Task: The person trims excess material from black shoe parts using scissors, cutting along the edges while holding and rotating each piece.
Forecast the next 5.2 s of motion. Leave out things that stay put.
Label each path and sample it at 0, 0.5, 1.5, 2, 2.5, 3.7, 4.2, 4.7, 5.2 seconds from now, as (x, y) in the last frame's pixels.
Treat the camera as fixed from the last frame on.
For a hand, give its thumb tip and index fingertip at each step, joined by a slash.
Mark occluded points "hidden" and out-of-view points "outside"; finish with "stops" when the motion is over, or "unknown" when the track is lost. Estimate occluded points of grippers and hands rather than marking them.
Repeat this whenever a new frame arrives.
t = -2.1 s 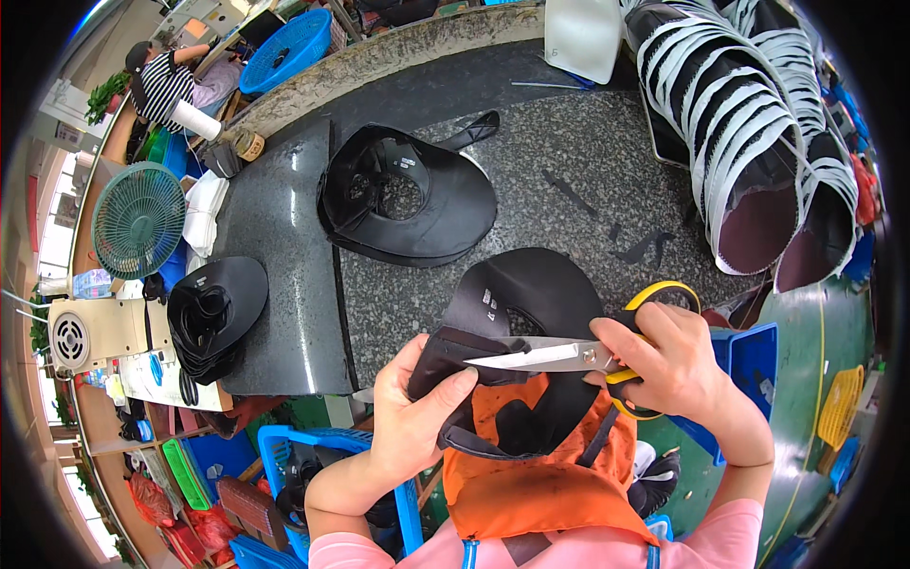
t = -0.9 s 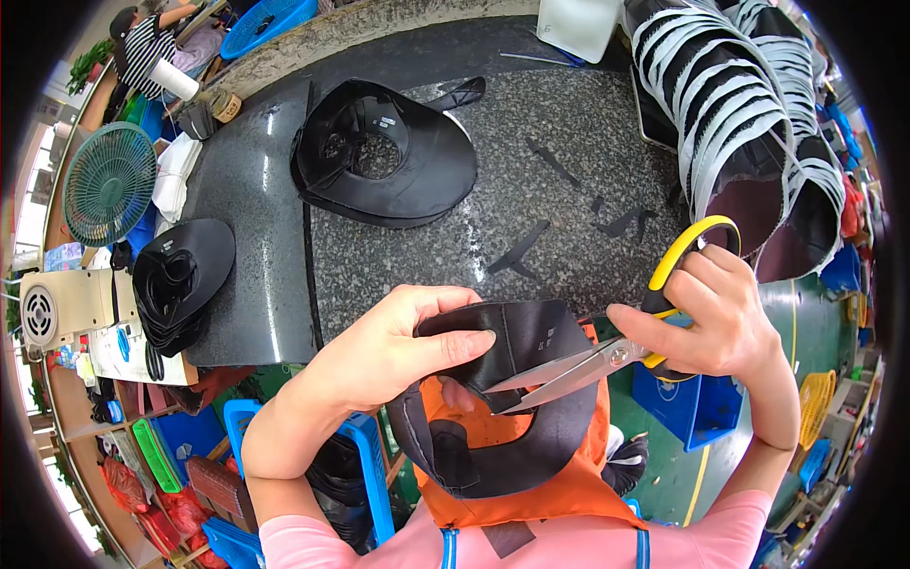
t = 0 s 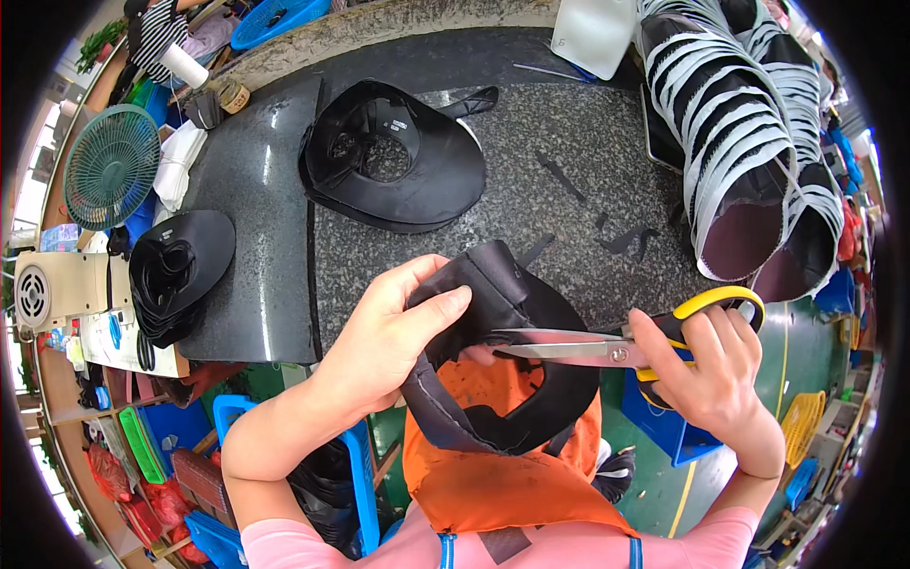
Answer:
yellow-handled scissors: (626, 351) (636, 359) (649, 371) (666, 231) (544, 256) (533, 326) (544, 313) (534, 309) (523, 311)
black leather shoe upper: (498, 349) (510, 357) (516, 391) (517, 394) (530, 329) (457, 207) (461, 219) (454, 212) (451, 213)
left hand: (473, 292)/(477, 269) (479, 295)/(484, 273) (515, 326)/(532, 320) (540, 336)/(552, 321) (452, 265)/(457, 239) (430, 269)/(416, 240) (478, 300)/(430, 252) (472, 301)/(421, 251) (466, 298)/(422, 253)
right hand: (658, 354)/(639, 318) (678, 353)/(651, 320) (692, 357)/(656, 327) (617, 315)/(631, 222) (556, 291)/(538, 240) (546, 365)/(552, 305) (559, 352)/(559, 291) (553, 345)/(554, 282) (541, 355)/(546, 291)

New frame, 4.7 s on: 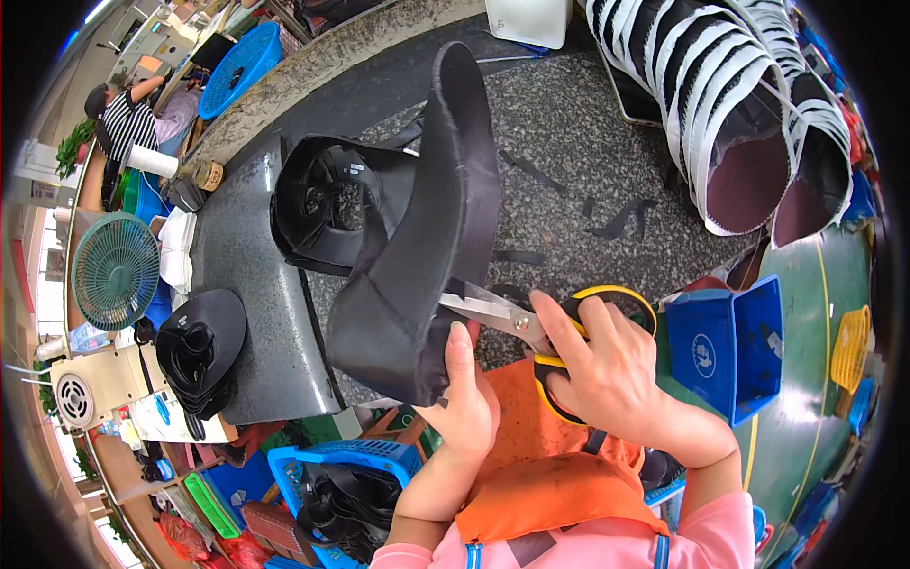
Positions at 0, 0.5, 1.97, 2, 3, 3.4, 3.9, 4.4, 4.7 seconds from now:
yellow-handled scissors: (529, 326) (517, 330) (585, 321) (584, 322) (603, 322) (622, 324) (642, 304) (654, 308) (658, 305)
black leather shoe upper: (419, 249) (417, 251) (464, 313) (463, 313) (485, 299) (487, 299) (484, 285) (494, 294) (485, 295)
left hand: (459, 335)/(399, 297) (452, 333)/(400, 298) (428, 336)/(389, 301) (427, 337)/(388, 303) (451, 339)/(403, 289) (446, 334)/(392, 281) (443, 328)/(416, 274) (447, 343)/(425, 276) (424, 355)/(399, 301)
right hand: (560, 355)/(541, 295) (548, 368)/(535, 305) (579, 329)/(572, 276) (580, 328)/(573, 276) (618, 333)/(596, 276) (634, 335)/(612, 284) (658, 313)/(648, 275) (676, 315)/(667, 285) (685, 315)/(656, 272)

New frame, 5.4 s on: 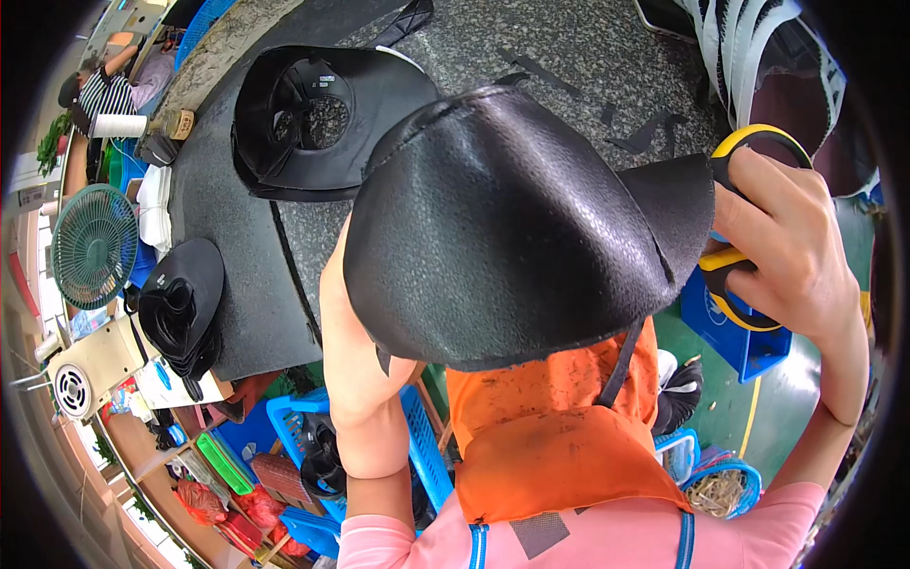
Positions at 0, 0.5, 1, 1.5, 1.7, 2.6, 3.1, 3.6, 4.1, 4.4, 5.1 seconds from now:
yellow-handled scissors: (717, 245) (701, 249) (670, 238) (646, 244) (646, 258) (581, 241) (698, 225) (656, 224) (641, 231) (569, 253) (513, 115)
black leather shoe upper: (505, 228) (484, 255) (443, 242) (431, 248) (437, 255) (436, 196) (263, 239) (201, 293) (183, 281) stops
black leather shoe upper: (327, 118) (327, 118) (327, 118) (327, 118) (327, 118) (327, 118) (327, 118) (327, 118) (327, 118) (300, 125) (525, 168)
left hand: (412, 313)/(355, 227) (355, 303)/(336, 230) (411, 271)/(354, 208) (404, 282)/(378, 217) (397, 278)/(371, 219) (368, 238)/(373, 202) (196, 285)/(177, 269) (151, 318)/(134, 309) (180, 226)/(145, 215) (253, 88)/(246, 72) (441, 167)/(435, 116)
right hand: (731, 259)/(705, 198) (716, 267)/(708, 218) (688, 239)/(666, 194) (682, 248)/(667, 212) (681, 262)/(663, 224) (599, 286)/(580, 214) (671, 247)/(678, 194) (639, 243)/(639, 188) (627, 260)/(630, 204) (575, 293)/(566, 233) (513, 176)/(514, 101)

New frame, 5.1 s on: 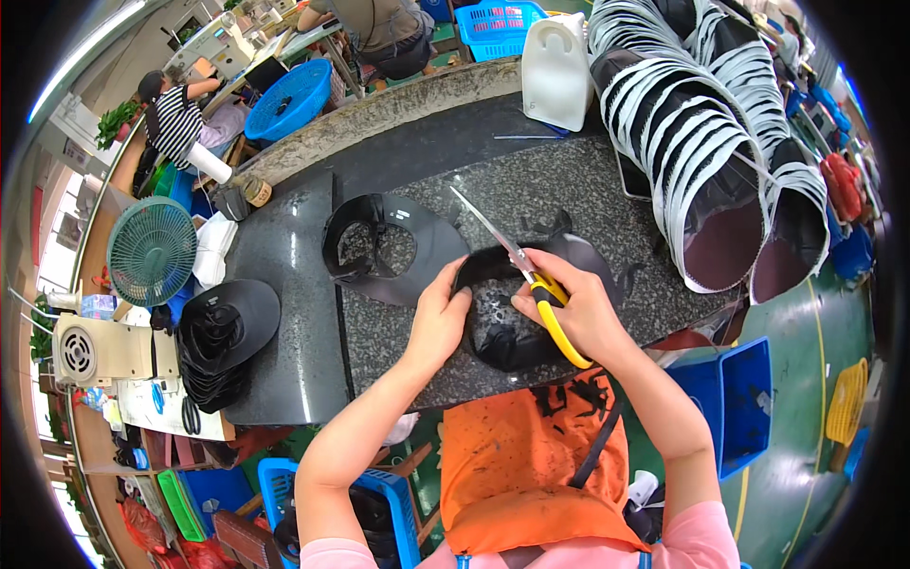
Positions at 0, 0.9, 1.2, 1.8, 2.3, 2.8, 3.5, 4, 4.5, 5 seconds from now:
yellow-handled scissors: (526, 267) (589, 330) (591, 331) (595, 339) (606, 334) (638, 374) (648, 368) (653, 370) (658, 378) (658, 379)
black leather shoe upper: (529, 302) (522, 326) (518, 331) (531, 350) (547, 364) (536, 417) (536, 387) (539, 389) (542, 396) (542, 408)
left hand: (474, 295)/(475, 259) (479, 318)/(490, 309) (476, 327)/(490, 319) (497, 348)/(510, 338) (509, 354)/(523, 349) (519, 367)/(526, 383) (496, 342)/(514, 340) (498, 343)/(513, 346) (500, 347)/(518, 348) (516, 359)/(536, 356)
right hand: (521, 305)/(528, 258) (593, 362)/(593, 305) (603, 361)/(598, 308) (605, 361)/(596, 305) (616, 367)/(614, 308) (658, 360)/(628, 344) (678, 371)/(652, 328) (679, 366)/(653, 332) (678, 375)/(658, 340) (691, 376)/(653, 339)

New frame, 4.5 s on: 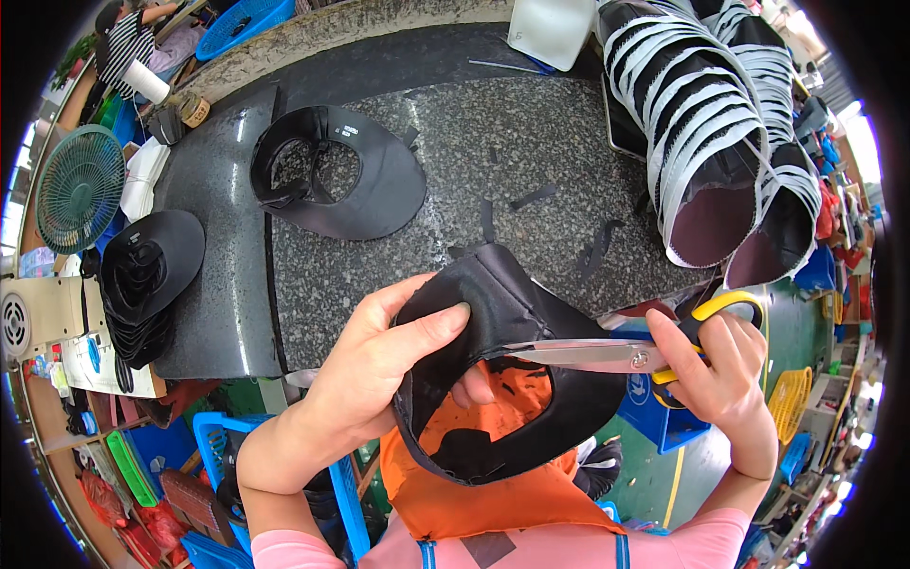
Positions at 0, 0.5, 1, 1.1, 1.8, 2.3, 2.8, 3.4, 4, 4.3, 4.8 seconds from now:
yellow-handled scissors: (644, 357) (646, 359) (649, 356) (684, 297) (596, 237) (615, 235) (552, 259) (553, 255) (539, 296) (543, 291) (560, 288)
black leather shoe upper: (505, 363) (501, 378) (490, 378) (501, 370) (483, 203) (475, 214) (409, 266) (423, 283) (403, 276) (386, 293) (422, 256)
left hand: (464, 305)/(483, 306) (484, 323)/(506, 318) (480, 319)/(504, 314) (487, 316)/(510, 312) (344, 313)/(405, 252) (417, 294)/(498, 306) (504, 354)/(510, 339) (521, 357)/(534, 328) (506, 378)/(514, 326) (505, 374)/(507, 321) (481, 346)/(495, 325)
right hand: (663, 355)/(652, 315) (680, 359)/(650, 314) (677, 353)/(657, 304) (654, 332)/(665, 258) (536, 262)/(571, 219) (539, 282)/(578, 217) (506, 328)/(535, 247) (517, 312)/(536, 239) (512, 345)/(527, 257) (527, 355)/(530, 263) (529, 349)/(539, 268)

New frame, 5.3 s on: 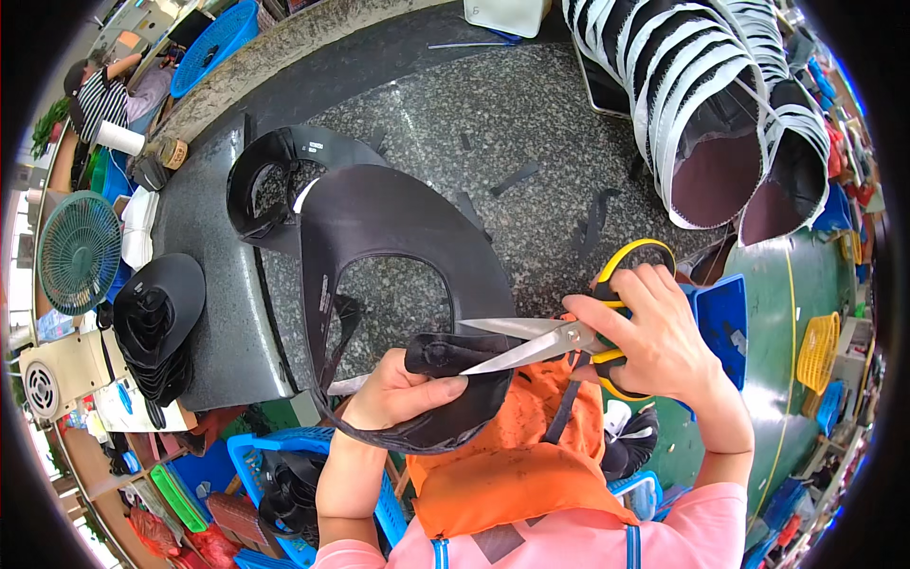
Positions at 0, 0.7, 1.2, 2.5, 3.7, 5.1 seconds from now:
yellow-handled scissors: (577, 336) (567, 348) (572, 356) (509, 295) (568, 299) (572, 304)
black leather shoe upper: (407, 306) (406, 316) (433, 320) (405, 273) (438, 290) (430, 324)
left hand: (458, 384)/(480, 348) (461, 386)/(483, 354) (479, 396)/(503, 359) (376, 322)/(353, 288) (400, 337)/(385, 295) (394, 351)/(353, 306)
right hand: (586, 370)/(574, 303) (577, 380)/(562, 313) (596, 369)/(564, 318) (538, 323)/(504, 258) (576, 324)/(557, 270) (573, 308)/(549, 280)

